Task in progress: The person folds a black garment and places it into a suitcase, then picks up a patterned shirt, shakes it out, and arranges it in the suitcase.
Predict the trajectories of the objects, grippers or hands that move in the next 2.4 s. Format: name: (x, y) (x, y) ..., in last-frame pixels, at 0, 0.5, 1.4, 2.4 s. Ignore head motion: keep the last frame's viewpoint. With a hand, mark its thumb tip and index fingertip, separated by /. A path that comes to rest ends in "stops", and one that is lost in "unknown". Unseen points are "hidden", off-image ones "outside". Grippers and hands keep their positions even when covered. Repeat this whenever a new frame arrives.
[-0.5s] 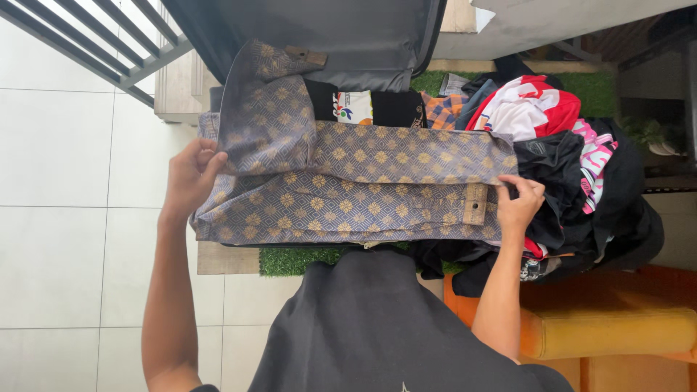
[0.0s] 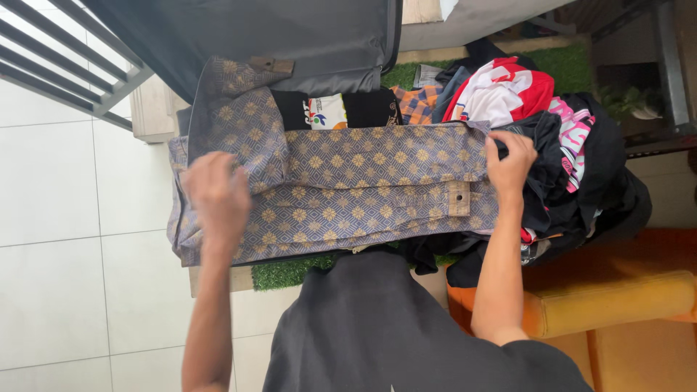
left hand: (245, 174)/(233, 158) (357, 199)/(352, 170) (428, 130)/(429, 122) (419, 125)/(416, 122)
right hand: (485, 141)/(488, 137) (465, 118)/(467, 115) (433, 137)/(428, 120) (486, 132)/(478, 133)

